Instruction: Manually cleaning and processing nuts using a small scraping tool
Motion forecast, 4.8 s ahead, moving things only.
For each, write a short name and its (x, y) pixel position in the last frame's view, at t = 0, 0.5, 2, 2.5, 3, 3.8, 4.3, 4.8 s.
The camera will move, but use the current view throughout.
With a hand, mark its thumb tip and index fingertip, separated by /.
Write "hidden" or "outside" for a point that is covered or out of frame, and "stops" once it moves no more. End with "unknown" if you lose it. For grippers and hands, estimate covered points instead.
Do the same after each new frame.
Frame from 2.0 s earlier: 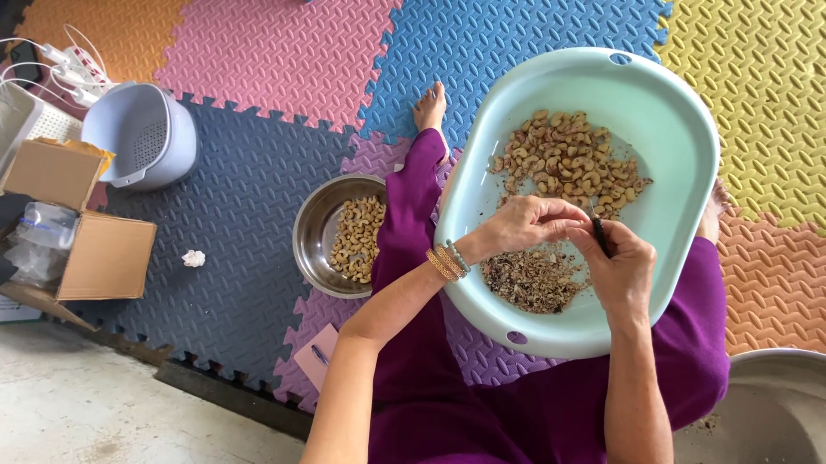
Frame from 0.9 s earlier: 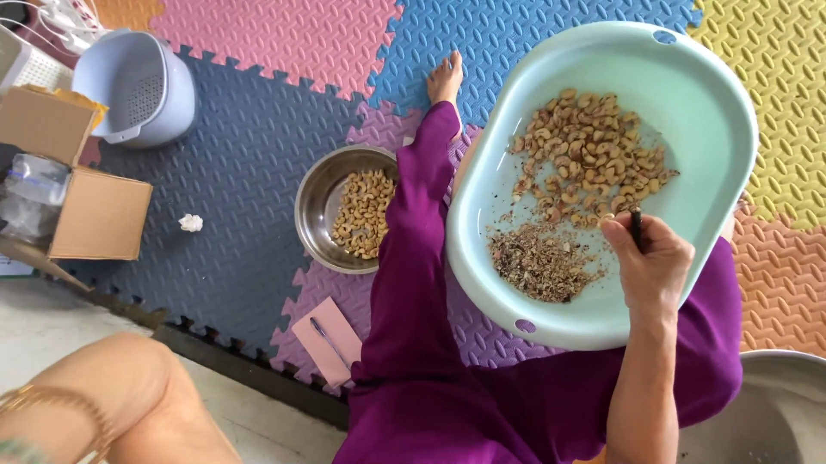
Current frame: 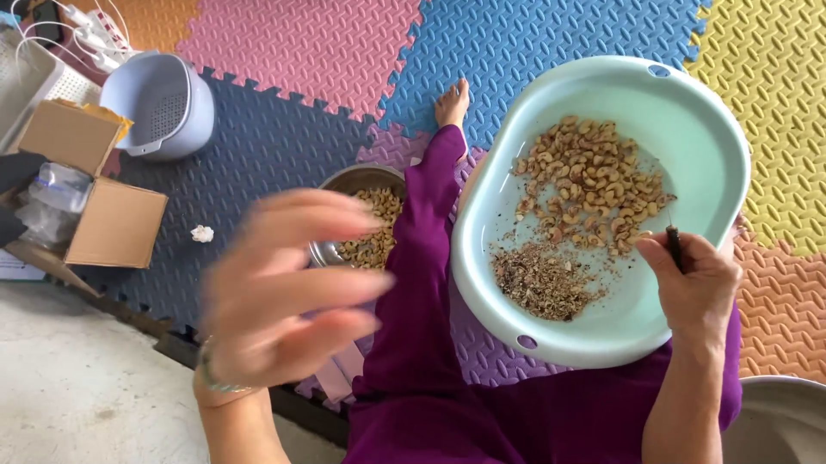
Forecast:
small black-handled scraping knife: (674, 245) (699, 243) (694, 260) (760, 299) (734, 285) (648, 265) stops
cashew nut: (641, 236) (665, 230) (667, 241) (720, 270) (692, 272) (637, 254) (604, 243) (610, 236)
left hand: (369, 309)/(372, 276) (225, 280)/(240, 244) (576, 222)/(578, 212) outside (751, 160)/(794, 109) (620, 270)/(633, 244) (594, 260)/(606, 228) (597, 254)/(608, 224)
right hand: (646, 242)/(658, 232) (661, 239)/(675, 229) (662, 256)/(684, 247) (721, 277)/(725, 277) (697, 282)/(708, 275) (620, 260)/(631, 261) (642, 270)/(632, 254) (643, 269)/(638, 255)

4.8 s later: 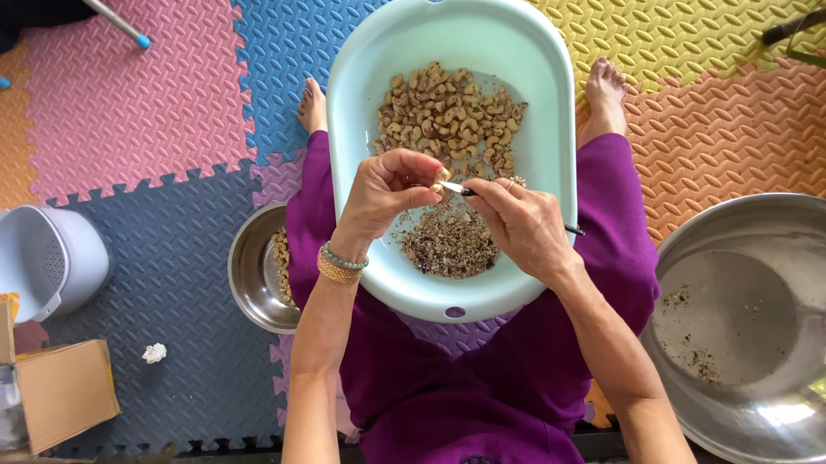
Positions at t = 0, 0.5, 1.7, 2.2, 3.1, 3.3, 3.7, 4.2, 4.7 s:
small black-handled scraping knife: (472, 193) (471, 185) (466, 183) (478, 179) (477, 195) (481, 190) (458, 189) (561, 173) (485, 146)
left hand: (438, 202)/(434, 168) (437, 192)/(433, 164) (436, 188)/(430, 160) (446, 194)/(442, 169) (446, 199)/(447, 171) (446, 209)/(449, 176) (396, 242)/(390, 224) (406, 215)/(415, 207) (423, 175)/(424, 166)
right hand: (474, 197)/(466, 186) (475, 189)/(468, 177) (470, 185)/(463, 173) (466, 181)/(463, 165) (453, 196)/(450, 188) (455, 194)/(456, 173) (448, 187)/(450, 174) (552, 67)/(558, 91) (472, 157)/(466, 148)

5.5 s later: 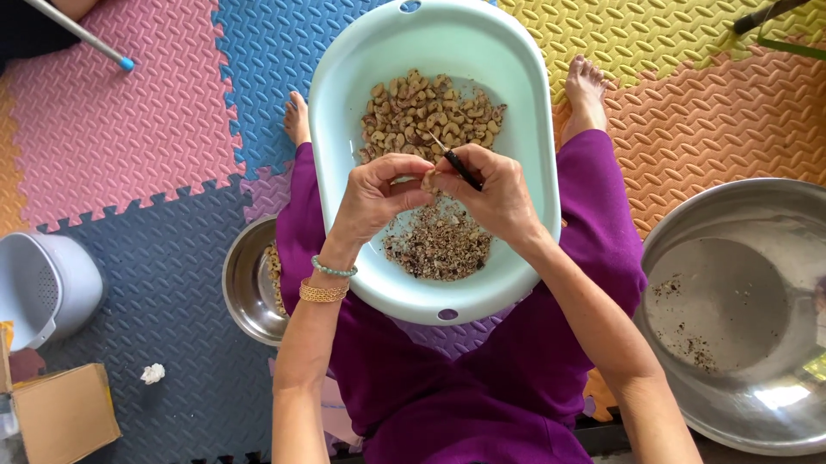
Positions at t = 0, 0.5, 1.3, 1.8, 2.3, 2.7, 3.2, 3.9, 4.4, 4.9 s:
small black-handled scraping knife: (458, 166) (454, 177) (448, 198) (448, 192) (451, 193) (442, 200) (437, 199) (437, 195) (445, 177) (442, 188)
cashew nut: (430, 180) (418, 186) stops
left hand: (434, 199)/(428, 169) (424, 208)/(415, 175) (420, 207)/(411, 180) (420, 209)/(412, 179) (421, 209)/(410, 178) (421, 212)/(410, 182) (420, 209)/(410, 179) (423, 208)/(412, 179) (414, 199)/(414, 178) (425, 203)/(412, 174)
right hand: (435, 183)/(441, 171) (453, 184)/(446, 178) (452, 197)/(443, 192) (453, 190)/(448, 182) (453, 193)/(445, 187) (446, 199)/(439, 194) (442, 198)/(435, 196) (442, 192)/(435, 185) (448, 183)/(439, 173) (446, 189)/(439, 176)

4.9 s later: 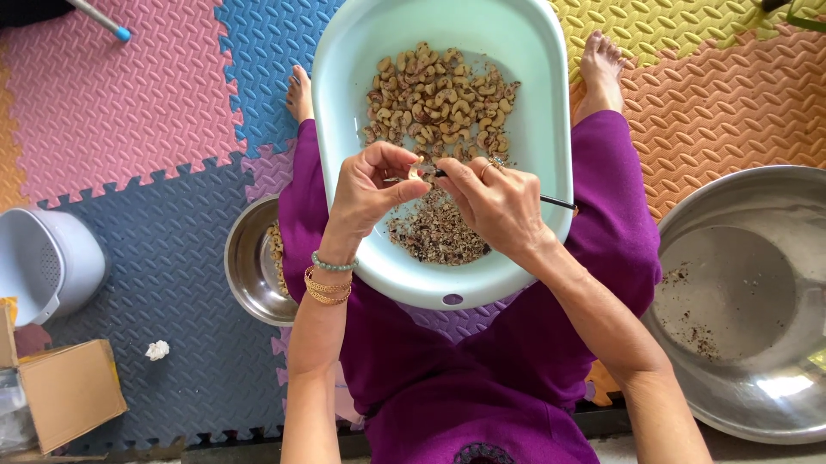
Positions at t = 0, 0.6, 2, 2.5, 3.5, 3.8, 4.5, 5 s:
small black-handled scraping knife: (444, 174) (462, 178) (461, 166) (457, 158) (454, 145) (445, 162) (441, 156) (439, 152)
cashew nut: (416, 173) hidden (433, 166) (422, 156) (423, 162) (411, 146) stops
left hand: (426, 190)/(413, 159) (425, 176)/(432, 173) (421, 163)/(430, 155) (414, 157)/(416, 149) (411, 161)/(406, 159) (401, 153)/(397, 147) stops
right hand: (448, 175)/(441, 161) (440, 186)/(439, 165) (439, 175)/(442, 168) (452, 166)/(442, 145) (454, 155)/(440, 141) (452, 165)/(438, 152) (445, 160)/(436, 145) (443, 157)/(434, 145)

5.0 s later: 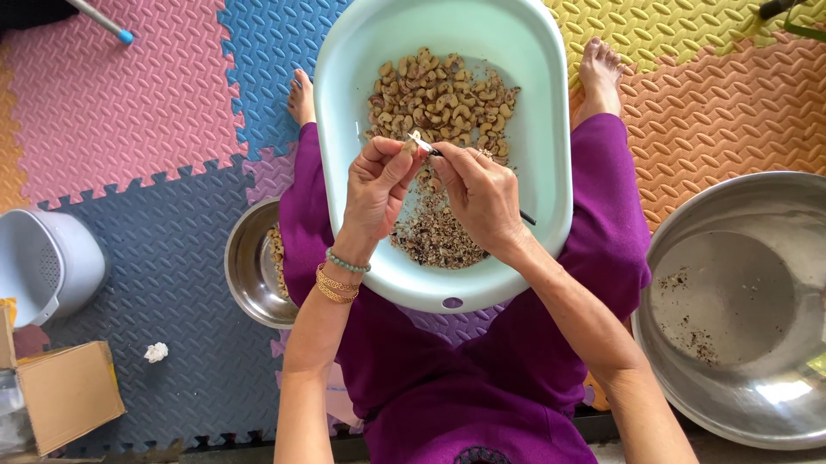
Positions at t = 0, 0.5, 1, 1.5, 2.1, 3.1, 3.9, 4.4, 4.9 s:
small black-handled scraping knife: (438, 153) (462, 145) (458, 165) (438, 163) (482, 127) (479, 136) (479, 154) (466, 163) (455, 176)
cashew nut: (412, 143) (417, 148) (423, 160) (411, 148) (219, 222) hidden hidden hidden hidden
cashew nut: hidden hidden hidden hidden hidden hidden (448, 162) (433, 157) (430, 157)
left hand: (404, 153)/(401, 149) (405, 159)/(404, 146) (420, 167)/(418, 153) (405, 156)/(399, 145) (231, 230)/(214, 227) (446, 163)/(448, 159) (438, 171)/(449, 148) (433, 176)/(434, 147) (432, 178)/(429, 151)
right hand: (441, 158)/(433, 147) (447, 150)/(439, 136) (439, 159)/(435, 144) (439, 168)/(431, 153) (483, 133)/(468, 126) (482, 142)/(471, 136) (458, 161)/(460, 153) (466, 167)/(459, 160) (456, 177)/(448, 171)

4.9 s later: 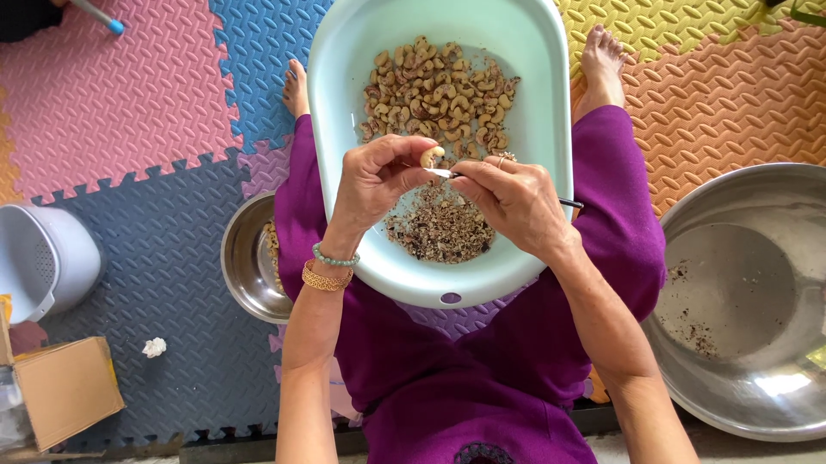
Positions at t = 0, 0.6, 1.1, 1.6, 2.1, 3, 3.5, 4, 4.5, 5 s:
small black-handled scraping knife: (458, 175) (451, 169) (456, 164) (454, 172) (450, 167) (443, 161) (445, 157) (447, 154) (445, 163) (445, 162)
cashew nut: (431, 156) (426, 151) (418, 146) (428, 153) (426, 146) stops
left hand: (434, 177)/(430, 149) (429, 170)/(423, 143) (420, 165)/(416, 137) (431, 172)/(424, 146) (432, 168)/(425, 141) (425, 156)/(418, 130) (424, 156)/(420, 132) (417, 151)/(418, 125) (420, 156)/(422, 132) (421, 158)/(418, 134)
right hand: (459, 177)/(451, 170) (455, 173)/(450, 161) (458, 166)/(450, 158) (455, 173)/(448, 171) (453, 170)/(449, 163) (448, 163)/(441, 168) (444, 160)/(442, 155) (452, 159)/(443, 156) (452, 166)/(442, 167) (449, 164)/(440, 163)

